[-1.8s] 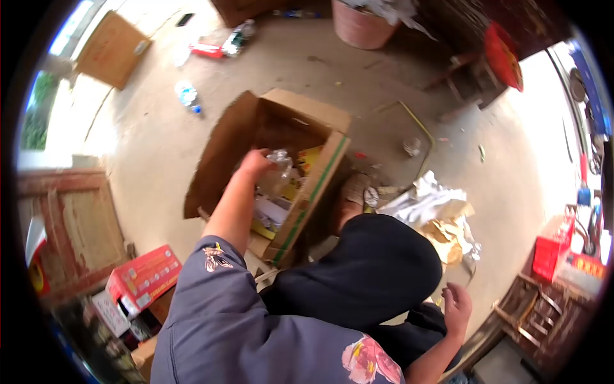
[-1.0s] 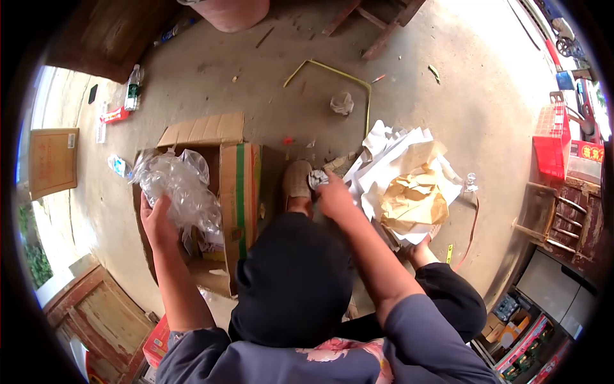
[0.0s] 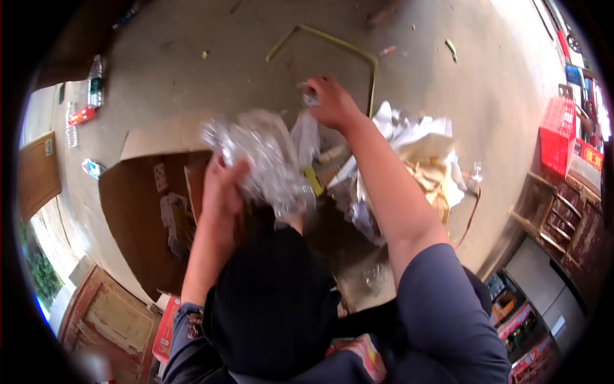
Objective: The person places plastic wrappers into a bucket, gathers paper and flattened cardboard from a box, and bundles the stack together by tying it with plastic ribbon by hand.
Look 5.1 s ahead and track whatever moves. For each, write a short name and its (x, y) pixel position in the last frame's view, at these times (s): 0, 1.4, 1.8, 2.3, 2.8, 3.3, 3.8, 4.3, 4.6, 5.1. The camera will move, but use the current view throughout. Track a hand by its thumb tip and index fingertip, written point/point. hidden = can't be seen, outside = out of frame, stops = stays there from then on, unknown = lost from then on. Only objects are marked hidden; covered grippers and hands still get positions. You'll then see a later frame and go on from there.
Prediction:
crumpled clear plastic wrap: (257, 165) (277, 223) (205, 85) (104, 131) (104, 131) (83, 101) (95, 90) (130, 83) (173, 68) (142, 55)
open cardboard box with green stripe: (163, 211) (163, 211) (163, 211) (179, 227) (153, 252) (126, 220) stops
crumpled white wrapper: (310, 96) hidden (175, 34) stops
left hand: (245, 162)/(243, 140) (262, 221)/(277, 187) (160, 100)/(158, 75) (220, 232)/(194, 201) (181, 279)/(156, 255) (102, 116)/(76, 117) (114, 90)/(92, 102) (135, 106)/(135, 106) (150, 87)/(151, 80) (141, 87)/(130, 63)
right hand: (312, 106)/(308, 94) (361, 181)/(316, 182) (429, 255)/(408, 238) (454, 289)/(446, 277) (440, 238)/(430, 221) (329, 169)/(323, 134) (350, 173)/(350, 166) (224, 89)/(229, 88) (238, 116)/(241, 114) (268, 145)/(271, 142)

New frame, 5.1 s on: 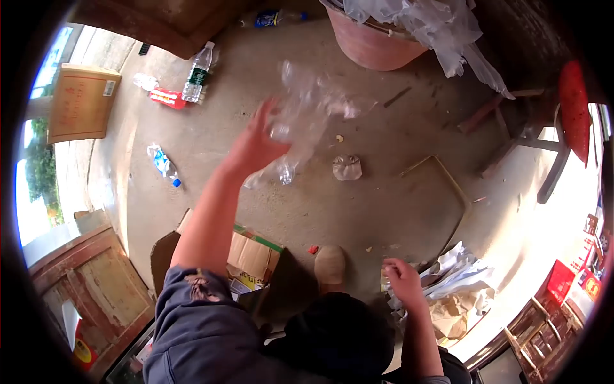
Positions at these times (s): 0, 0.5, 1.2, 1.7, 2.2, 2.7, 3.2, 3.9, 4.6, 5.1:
crumpled clear plastic wrap: (299, 115) (359, 192) outside (387, 24) (369, 70) (347, 126) (323, 184) (297, 208) (351, 187) (353, 168)
pink plastic bucket: (379, 34) (379, 34) (379, 34) (364, 26) (356, 49) (364, 55) (324, 186) stops
crumpled beige wrapper: (347, 167) (352, 170) hidden hidden hidden hidden hidden hidden (304, 141) (304, 141)
large translucent plastic bag: (436, 24) (436, 24) (443, 3) (383, 6) (367, 115) (357, 110) (329, 175) (343, 174) (343, 164) (350, 148)
left hand: (286, 152)/(279, 111) (335, 206)/(335, 190) outside (383, 52)/(370, 38) (379, 68)/(369, 48) (364, 85)/(359, 57) (318, 191)/(325, 161) (327, 189)/(335, 150) (343, 226)/(349, 191) (362, 205)/(361, 170)
right hand: (387, 269)/(387, 263) (385, 283)/(385, 276) (405, 306)/(405, 299) (402, 307)/(402, 300) (404, 288)/(404, 280) (414, 127)/(428, 105) (368, 261)/(373, 245) (445, 297)/(444, 288) (407, 354)/(408, 345) (413, 332)/(414, 323)

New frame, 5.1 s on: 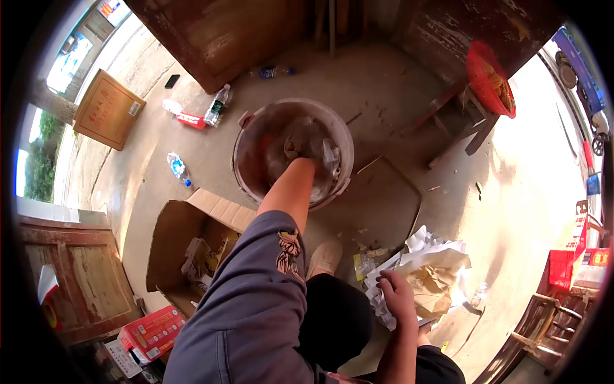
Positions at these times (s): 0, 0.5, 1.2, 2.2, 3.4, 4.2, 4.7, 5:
crumpled clear plastic wrap: (319, 158) (294, 161) stops
open cardboard box with green stripe: (197, 248) (197, 248) (184, 255) (199, 239) stops
large translucent plastic bag: (315, 142) (301, 170) (301, 170) (301, 170) hidden hidden hidden hidden
small clear plastic wrapper: hidden hidden hidden (206, 307) (308, 148) (308, 137) (273, 148) (273, 148)
left hand: (325, 180)/(324, 161) (175, 225)/(173, 209) (183, 293)/(186, 283) (206, 308)/(206, 306) (306, 182)/(305, 178) (329, 201)/(323, 193) (186, 245)/(183, 241) (205, 257)/(190, 247)
right hand: (383, 281)/(382, 274) (401, 325)/(401, 317) (393, 353)/(393, 347) (399, 346)/(400, 335) (399, 350)/(400, 343) (407, 342)/(407, 335) (438, 334)/(433, 327) (291, 337)/(280, 318)

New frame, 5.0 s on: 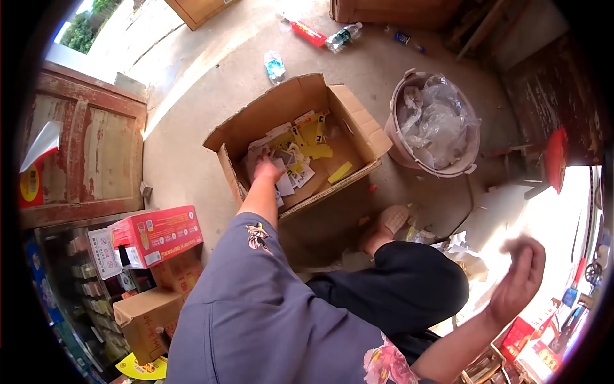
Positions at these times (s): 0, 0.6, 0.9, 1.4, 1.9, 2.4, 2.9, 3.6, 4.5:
folded white paper sheets: (272, 175) (281, 181) (296, 182) (304, 169) (272, 141) (315, 178) (315, 155) (514, 276) (449, 277)
left hand: (279, 170)/(263, 152) (263, 177)/(260, 178) (292, 182)/(287, 174) (302, 172)/(285, 166) (263, 151)/(261, 145) (294, 193)/(302, 182) (305, 162)/(305, 160) (504, 293)/(519, 259) (473, 255)/(476, 247)
right hand: (525, 249)/(517, 238) (379, 187)/(380, 180) (370, 195)/(371, 187) (360, 197)/(360, 185) (361, 197)/(361, 183) (358, 198)/(357, 184) (380, 201)/(382, 190) (517, 279)/(518, 273) (445, 281)/(454, 284)

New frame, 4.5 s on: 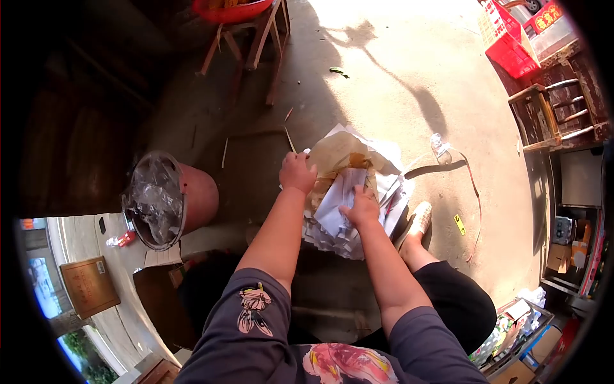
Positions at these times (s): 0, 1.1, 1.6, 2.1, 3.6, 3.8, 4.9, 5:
folded white paper sheets: (341, 200) (345, 183) (348, 189) stops
yellow plastic strap: (273, 132) (282, 141) (337, 164) (354, 119) (380, 220) (426, 198) (388, 215) (389, 216)
red plastic strap: (472, 178) (472, 178) (472, 178) (469, 174) (376, 213) (392, 233) (373, 210) (373, 211)
left hand: (312, 166)/(307, 155) (290, 161)/(287, 163) (343, 189)/(344, 192) (346, 194)/(345, 195) (348, 190)/(350, 193) (349, 192)/(351, 198) stops
right hand: (342, 207)/(359, 189) (330, 208)/(351, 182) (345, 206)/(351, 191) (404, 158)/(405, 153) (376, 199)/(376, 199) (355, 207)/(357, 207) (348, 198)/(352, 200) (350, 200)/(354, 203)

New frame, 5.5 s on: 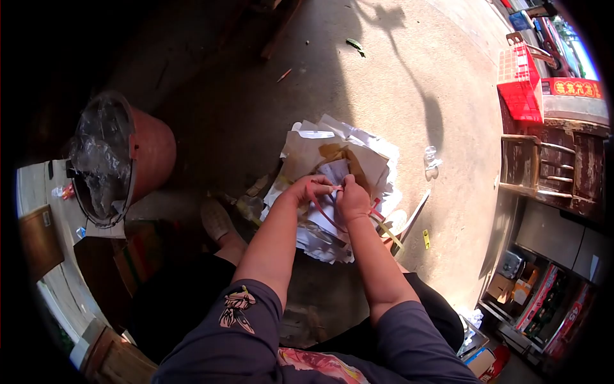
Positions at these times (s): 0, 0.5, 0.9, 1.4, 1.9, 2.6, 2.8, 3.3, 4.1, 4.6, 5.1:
folded white paper sheets: (332, 180) (332, 180) (332, 180) (334, 180) (339, 193) (354, 193) (354, 197) (352, 203) (344, 212) (365, 212) (401, 218)
stack of white and brown paper: (332, 186) (332, 186) (332, 186) (334, 188) (339, 195) (346, 191) (347, 195) (344, 204) (336, 218) (349, 216) (377, 222)
yellow plastic strap: (386, 230) (399, 193) (397, 162) (374, 188) (413, 186) (358, 205) (341, 199) (335, 216) (330, 238) (339, 227) (389, 234)
red plastic strap: (336, 223) (357, 194) (347, 199) (351, 204) (350, 188) (372, 165) (351, 151) (397, 214) (335, 278) (380, 252) (377, 304)
left hand: (332, 191)/(332, 190) (330, 194)/(331, 191) (332, 194)/(332, 191) (321, 176)/(317, 174) (317, 179)/(315, 195) (327, 132)/(328, 147) (308, 136)/(313, 151) (345, 176)/(345, 175) (310, 235)/(310, 234) (378, 241)/(371, 256) (395, 301)/(390, 315)
right hand: (339, 192)/(346, 187) (405, 183)/(405, 172) (359, 194)/(355, 189) (357, 202)/(366, 205) (373, 209)/(369, 213) (398, 199)/(390, 205) (386, 201)/(384, 209) (345, 219)/(348, 215) (369, 250)/(370, 248) (400, 211)/(390, 210) (426, 201)/(417, 202)

